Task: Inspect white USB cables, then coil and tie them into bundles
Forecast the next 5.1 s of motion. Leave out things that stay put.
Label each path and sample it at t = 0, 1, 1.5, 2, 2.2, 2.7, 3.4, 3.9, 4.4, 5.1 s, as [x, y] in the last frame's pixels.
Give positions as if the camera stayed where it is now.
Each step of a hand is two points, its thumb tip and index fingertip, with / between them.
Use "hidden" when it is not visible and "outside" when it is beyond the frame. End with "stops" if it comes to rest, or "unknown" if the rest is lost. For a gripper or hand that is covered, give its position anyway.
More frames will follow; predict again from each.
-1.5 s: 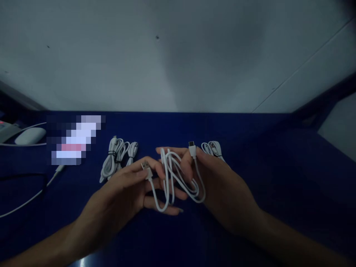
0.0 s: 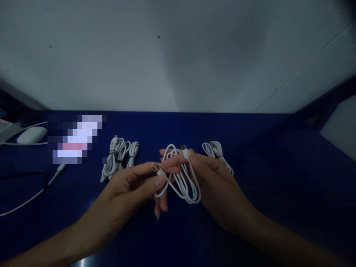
white USB cable: [178, 177] [174, 186] [171, 187] [170, 175] [166, 172] [164, 172] [167, 170] [167, 173] [168, 176] [169, 166]
left hand: [163, 177]/[176, 171] [165, 177]/[165, 195] [167, 178]/[165, 197] [159, 166]/[169, 175] [158, 167]/[163, 168] [158, 164]/[167, 175] [153, 158]/[160, 177] [154, 156]/[169, 166] [148, 152]/[165, 163] [148, 151]/[165, 154]
right hand: [188, 148]/[165, 168] [171, 165]/[166, 186] [169, 169]/[174, 198] [180, 151]/[174, 169] [176, 157]/[173, 172] [173, 157]/[161, 170] [186, 153]/[176, 164] [185, 163]/[173, 173] [184, 170]/[178, 187] [188, 153]/[180, 166]

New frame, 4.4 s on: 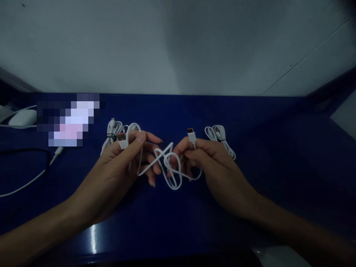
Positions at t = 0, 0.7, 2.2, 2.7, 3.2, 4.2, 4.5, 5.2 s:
white USB cable: [166, 159] [167, 148] [166, 149] [166, 151] stops
left hand: [145, 134]/[163, 145] [144, 132]/[163, 136] [141, 138]/[158, 125] [138, 138]/[157, 125] [145, 135]/[167, 122] [160, 151]/[170, 137] [160, 153]/[167, 135] [160, 151]/[165, 134]
right hand: [183, 152]/[176, 168] [188, 135]/[179, 148] [194, 129]/[176, 135] [189, 131]/[171, 140] stops

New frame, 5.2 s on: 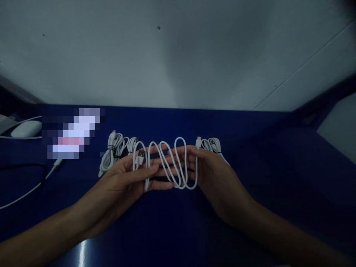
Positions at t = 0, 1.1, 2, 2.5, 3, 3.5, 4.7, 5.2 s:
white USB cable: [166, 165] [168, 171] [166, 166] [166, 170] [166, 170] [167, 162] [156, 176] [150, 198]
left hand: [160, 163]/[165, 147] [163, 164]/[174, 155] [157, 160]/[167, 150] [157, 161]/[170, 152] [161, 161]/[174, 153] [152, 153]/[166, 145] [150, 155]/[164, 148] [155, 159]/[160, 214]
right hand: [187, 144]/[169, 154] [182, 148]/[163, 155] [195, 143]/[176, 154] [187, 141]/[164, 154] [183, 142]/[159, 156] [194, 138]/[175, 145] [165, 166]/[157, 170] [158, 192]/[152, 174]

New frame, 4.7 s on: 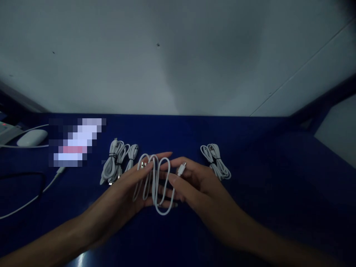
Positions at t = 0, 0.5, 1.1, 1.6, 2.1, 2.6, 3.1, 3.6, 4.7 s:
white USB cable: [157, 182] [151, 204] [150, 213] [163, 206] [162, 213] [168, 207] [162, 209] [164, 209] [170, 215]
left hand: [151, 162]/[165, 155] [156, 165]/[161, 220] [167, 176]/[180, 195] [166, 182]/[160, 226] [173, 193]/[161, 235] [171, 191]/[170, 225] [167, 188]/[171, 231] unknown
right hand: [165, 173]/[158, 176] [159, 199]/[153, 181] [154, 201]/[155, 201] [167, 189]/[177, 209] [167, 189]/[178, 211] [171, 182]/[184, 210] [169, 187]/[178, 204] [172, 184]/[178, 204] [178, 177]/[188, 207]

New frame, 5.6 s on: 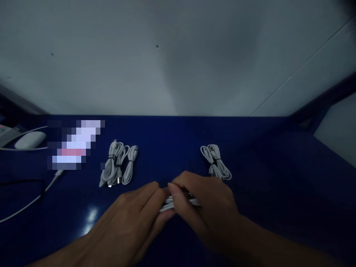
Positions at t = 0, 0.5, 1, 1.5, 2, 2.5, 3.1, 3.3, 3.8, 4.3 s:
white USB cable: [170, 204] [169, 221] [164, 216] [169, 203] [170, 218] [168, 203] [167, 223] [170, 210] [169, 214] [169, 209]
left hand: [169, 210]/[171, 217] [155, 232]/[162, 238] [165, 191]/[171, 217] [179, 209]/[179, 214] [172, 200]/[166, 243] [168, 214]/[175, 196] [171, 202]/[177, 230] [179, 220]/[180, 219] [168, 210]/[176, 218] [171, 210]/[174, 224]
right hand: [175, 185]/[177, 206] [176, 194]/[189, 220] [172, 197]/[176, 211] [179, 177]/[188, 208] [176, 192]/[180, 210] [179, 179]/[186, 208] [176, 185]/[187, 215] [181, 177]/[191, 210] [180, 185]/[186, 216] [179, 188]/[188, 218]

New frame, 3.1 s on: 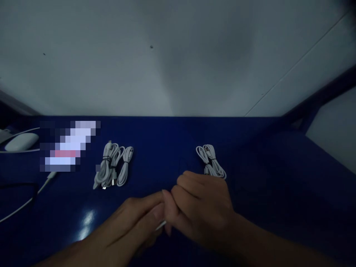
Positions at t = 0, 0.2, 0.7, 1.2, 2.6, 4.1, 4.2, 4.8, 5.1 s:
white USB cable: [161, 225] [165, 211] [163, 215] [163, 210] [164, 214] [164, 214] [165, 215] [163, 181] [153, 172]
left hand: [166, 203]/[172, 231] [173, 221]/[175, 220] [162, 211]/[171, 219] [165, 211]/[169, 225] [166, 207]/[174, 214] [168, 195]/[174, 241] [173, 197]/[179, 243] [155, 182]/[148, 209] [146, 177]/[140, 204]
right hand: [170, 185]/[182, 215] [175, 177]/[185, 210] [174, 186]/[180, 217] [173, 188]/[182, 219] [176, 183]/[180, 213] [176, 182]/[182, 213] [176, 183]/[182, 214] [197, 154]/[184, 168] [183, 159]/[187, 162]

